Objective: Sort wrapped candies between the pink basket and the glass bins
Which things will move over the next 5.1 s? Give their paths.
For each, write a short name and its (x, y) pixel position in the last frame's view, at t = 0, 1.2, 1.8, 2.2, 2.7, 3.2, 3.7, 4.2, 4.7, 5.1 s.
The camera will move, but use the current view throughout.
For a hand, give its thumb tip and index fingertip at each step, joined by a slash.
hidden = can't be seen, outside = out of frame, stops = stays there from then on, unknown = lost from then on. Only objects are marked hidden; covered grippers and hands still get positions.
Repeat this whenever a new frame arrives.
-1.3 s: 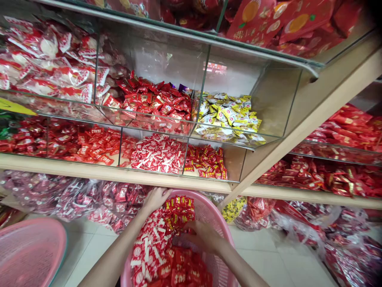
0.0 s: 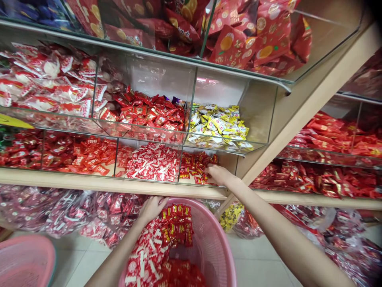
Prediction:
small bunch of red-and-yellow candies: hidden hidden (207, 172) (195, 204) (187, 205) (189, 205) (187, 211) stops
right hand: (209, 180)/(208, 178) (206, 183)/(204, 177) (205, 177)/(206, 174) (195, 211)/(196, 206) (188, 207)/(191, 207) (189, 206)/(192, 207) (169, 216)/(168, 207) (181, 230)/(181, 230) (172, 234)/(173, 230) (166, 216)/(172, 211)

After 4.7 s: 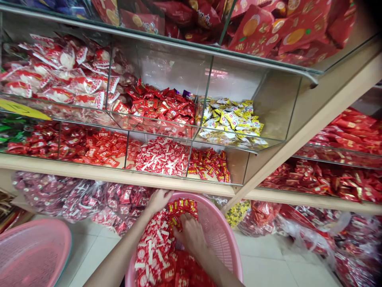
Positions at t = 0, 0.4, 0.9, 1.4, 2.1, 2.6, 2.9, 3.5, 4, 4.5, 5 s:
pink plastic basket of candies: (184, 250) (183, 250) (183, 253) (182, 252) (183, 252) (183, 248) (183, 245) (184, 238) stops
left hand: (173, 191)/(173, 192) (173, 191)/(173, 192) (173, 192)/(173, 191) (173, 193)/(173, 190) (175, 192)/(174, 192) (175, 191)/(174, 191) (174, 191)/(174, 190) (173, 192)/(173, 192) (173, 191)/(171, 199) stops
right hand: (178, 226)/(179, 222) (173, 208)/(178, 204) (185, 221)/(179, 221) (191, 234)/(187, 240) (199, 238)/(195, 242) (197, 243)/(194, 248) (196, 240)/(194, 248) (217, 164)/(212, 162) (214, 171)/(212, 173) (212, 176)/(212, 169) (211, 175)/(209, 167)

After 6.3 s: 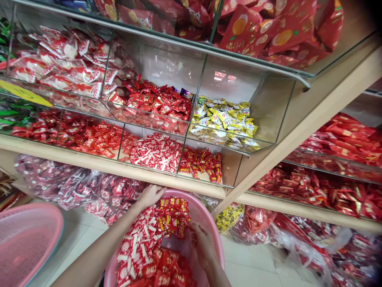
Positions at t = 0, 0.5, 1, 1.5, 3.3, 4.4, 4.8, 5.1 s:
small bunch of red-and-yellow candies: (190, 229) (184, 234) (183, 232) (182, 232) hidden hidden hidden hidden
right hand: (190, 222)/(189, 225) (182, 230)/(186, 234) (182, 228)/(185, 232) (182, 226)/(186, 232) unknown

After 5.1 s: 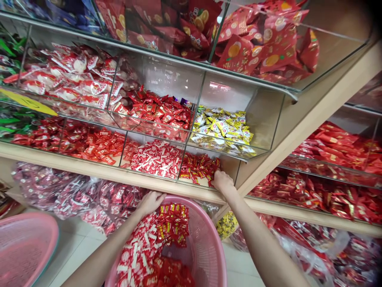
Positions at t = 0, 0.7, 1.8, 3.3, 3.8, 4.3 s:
small bunch of red-and-yellow candies: hidden (208, 174) (208, 180) (173, 218) (171, 224) (173, 224)
right hand: (214, 182)/(215, 178) (206, 182)/(208, 178) (203, 185)/(206, 178) (168, 223)/(172, 214) (171, 232)/(169, 225) (185, 196)/(182, 194)

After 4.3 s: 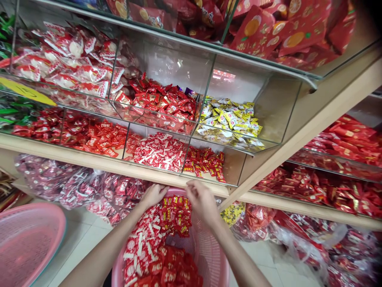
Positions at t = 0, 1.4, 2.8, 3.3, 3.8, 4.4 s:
small bunch of red-and-yellow candies: hidden (219, 164) (179, 210) (188, 214) (188, 221) (184, 223)
right hand: (189, 189)/(185, 187) (219, 175)/(220, 170) (178, 216)/(178, 211) (186, 219)/(188, 217) (185, 226)/(189, 226) (183, 240)/(186, 216)

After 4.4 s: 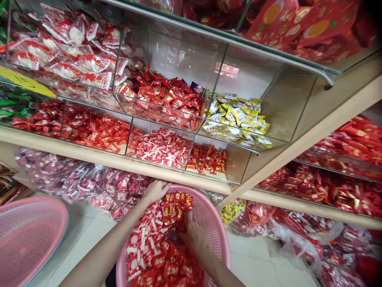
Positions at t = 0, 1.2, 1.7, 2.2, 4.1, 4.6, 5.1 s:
right hand: (184, 234)/(187, 212) (192, 227)/(191, 213) (190, 232)/(193, 214) (188, 230)/(191, 216) (189, 230)/(193, 234) (192, 226)/(191, 232) (187, 222)/(188, 231)

